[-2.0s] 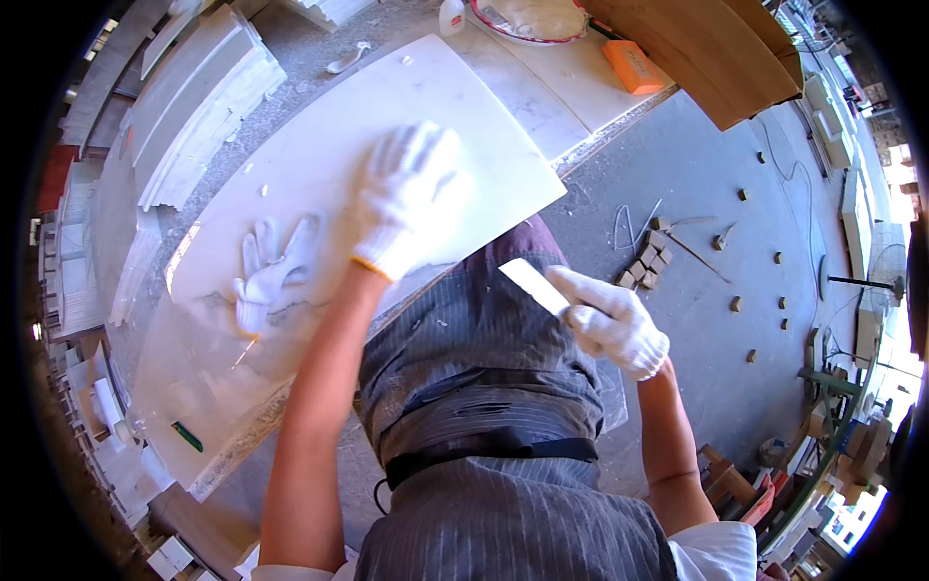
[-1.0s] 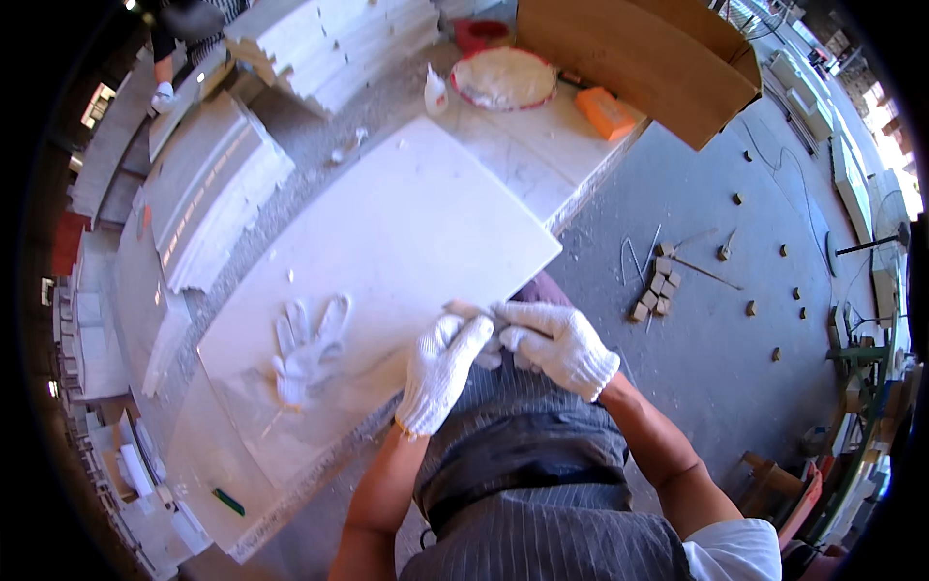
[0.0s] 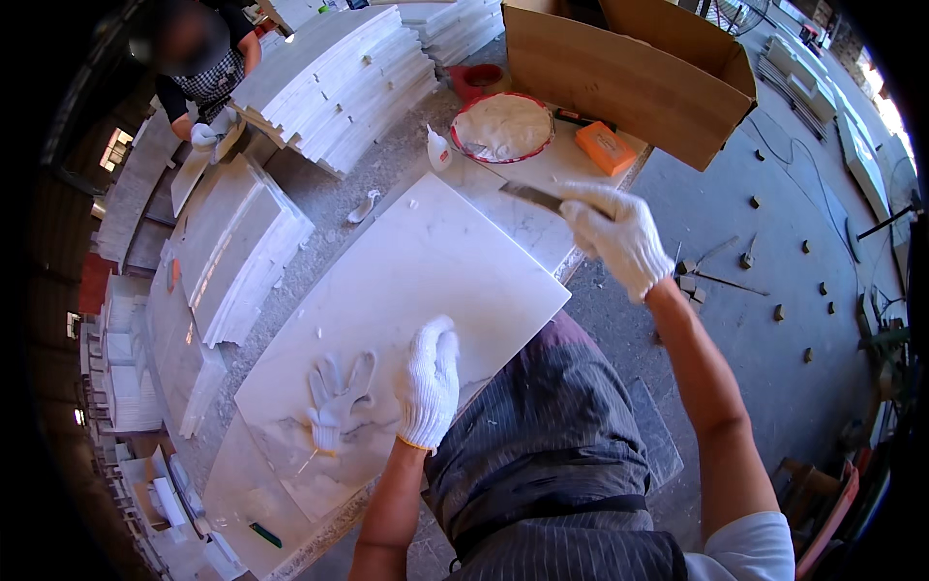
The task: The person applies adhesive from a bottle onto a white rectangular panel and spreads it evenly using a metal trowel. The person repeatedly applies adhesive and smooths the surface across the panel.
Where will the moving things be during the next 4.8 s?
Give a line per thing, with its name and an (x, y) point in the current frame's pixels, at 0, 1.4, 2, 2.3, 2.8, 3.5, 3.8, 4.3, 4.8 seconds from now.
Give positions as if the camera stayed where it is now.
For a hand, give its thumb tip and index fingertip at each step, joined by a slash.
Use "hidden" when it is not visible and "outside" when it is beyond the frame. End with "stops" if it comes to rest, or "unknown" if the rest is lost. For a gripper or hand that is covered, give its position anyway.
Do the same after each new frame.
flat metal scraper blade: (534, 196) hidden (541, 143) stops
flat metal scraper blade: hidden (500, 209) (541, 291) (532, 288) (525, 289) (532, 290) (512, 300) (532, 322) (476, 271)
left hand: (455, 343)/(444, 322) (482, 311)/(457, 274) (475, 385)/(469, 367) (462, 378)/(456, 360) stops
right hand: (569, 210)/(558, 199) (520, 181)/(529, 173) (558, 317)/(555, 291) (548, 310)/(545, 284) (539, 309)/(536, 289) (547, 307)/(533, 282) (546, 313)/(530, 289) (550, 346)/(536, 313) (506, 274)/(494, 266)

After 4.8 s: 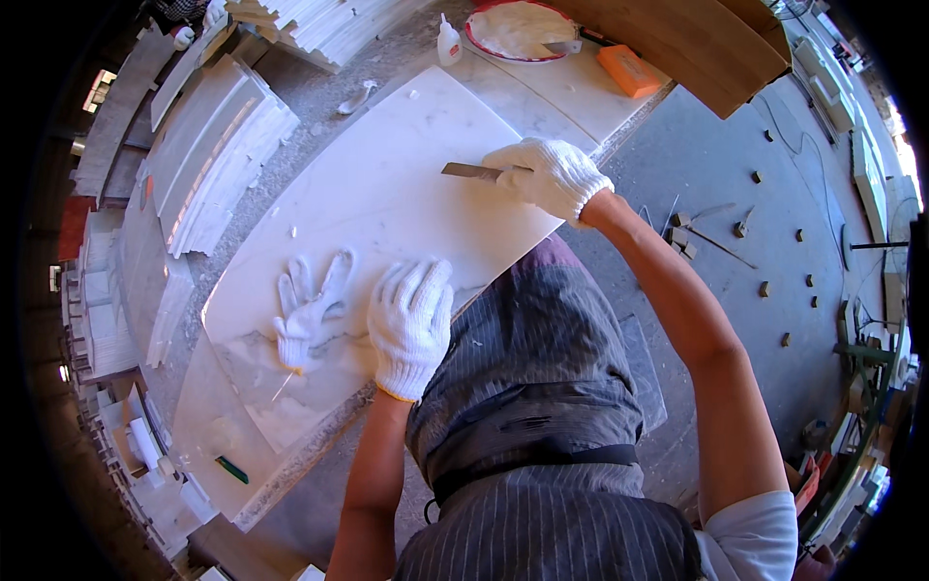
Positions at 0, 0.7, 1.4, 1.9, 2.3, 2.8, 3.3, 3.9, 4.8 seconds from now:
flat metal scraper blade: (473, 171) (464, 185) (457, 199) (460, 198) (463, 188) (467, 204) (557, 285) (540, 300) (333, 427)
left hand: (445, 289)/(443, 266) (447, 293)/(445, 269) (447, 292)/(446, 269) (446, 293)/(444, 267) (447, 292)/(445, 266) (448, 289)/(446, 265) (457, 270)/(449, 242) (509, 214)/(490, 178) (531, 306)/(528, 294)
right hand: (507, 177)/(493, 169) (503, 184)/(477, 173) (490, 190)/(468, 180) (492, 191)/(472, 177) (500, 188)/(476, 176) (503, 208)/(478, 193) (582, 306)/(566, 289) (548, 309)/(533, 310) (491, 366)/(473, 359)

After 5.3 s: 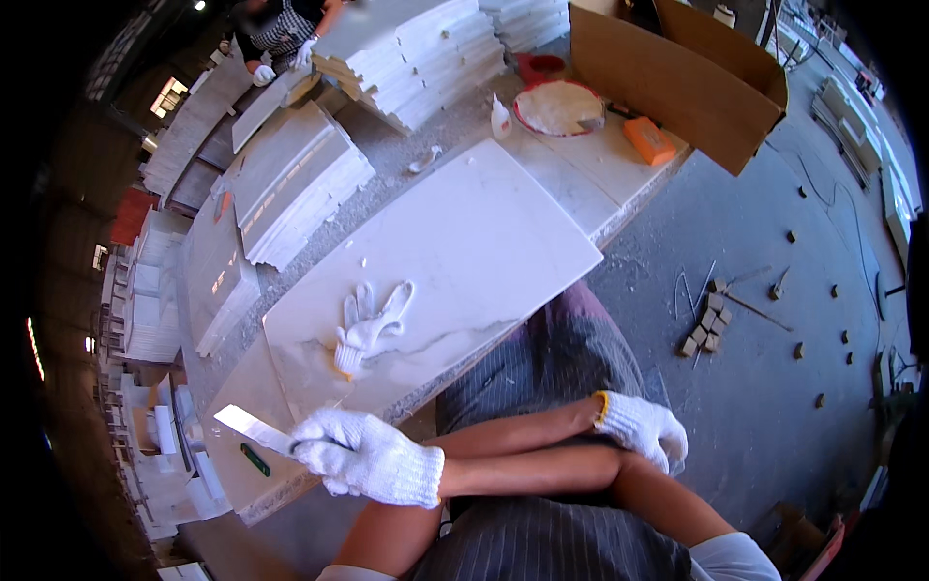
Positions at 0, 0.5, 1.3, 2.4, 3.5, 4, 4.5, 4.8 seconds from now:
flat metal scraper blade: (255, 430) (347, 373) (514, 318) (536, 265) (539, 211) (468, 246) (487, 282) (490, 284)
left hand: (659, 406)/(664, 388) (584, 339)/(582, 301) (484, 193)/(462, 168) (534, 299)/(523, 282) (528, 274)/(516, 238) (479, 278)/(483, 273) (477, 314)/(477, 309) (480, 311)/(483, 310)
right hand: (298, 457)/(287, 452) (378, 392)/(373, 392) (524, 342)/(511, 343) (551, 304)/(552, 270) (552, 248)/(551, 224) (588, 206)/(581, 183) (594, 130)/(591, 120) (597, 120)/(607, 114)

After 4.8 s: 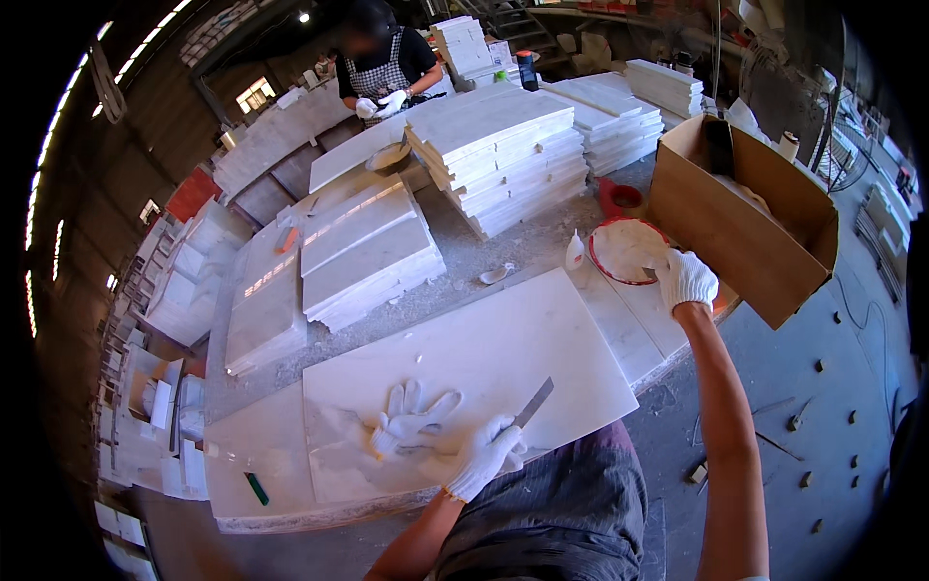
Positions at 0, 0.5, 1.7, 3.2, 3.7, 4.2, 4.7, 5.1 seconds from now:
flat metal scraper blade: (652, 272) (653, 268) (537, 410) (531, 417) (547, 405) (545, 412) (567, 412) (565, 417)
left hand: (517, 426)/(520, 424) (520, 424)/(525, 423) (523, 421)/(524, 426) (518, 418)/(520, 423) (518, 420)/(517, 414) (516, 434)/(519, 419) (494, 418)/(489, 404) (507, 424)/(502, 414)
right hand: (663, 264)/(672, 258) (665, 266)/(669, 266) (554, 432)/(551, 410) (555, 429)/(547, 411) (569, 418)/(557, 396) (561, 434)/(553, 417) (572, 439)/(575, 411) (571, 448)/(593, 407)

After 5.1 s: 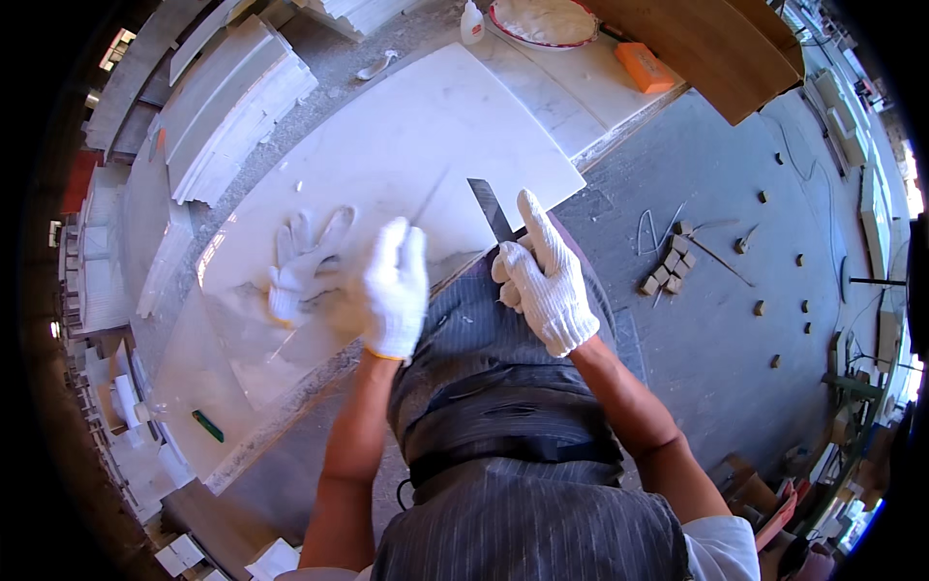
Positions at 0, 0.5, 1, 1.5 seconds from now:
flat metal scraper blade: (492, 212) (484, 220) (481, 233) (473, 252)
flat metal scraper blade: (430, 196) (525, 242) (559, 244) (493, 226)
left hand: (419, 237)/(410, 226) (478, 263)/(481, 252) (488, 277)/(482, 266) (454, 266)/(441, 235)
right hand: (510, 253)/(527, 196) (490, 276)/(498, 228) (551, 241)/(527, 238) (504, 259)/(503, 215)

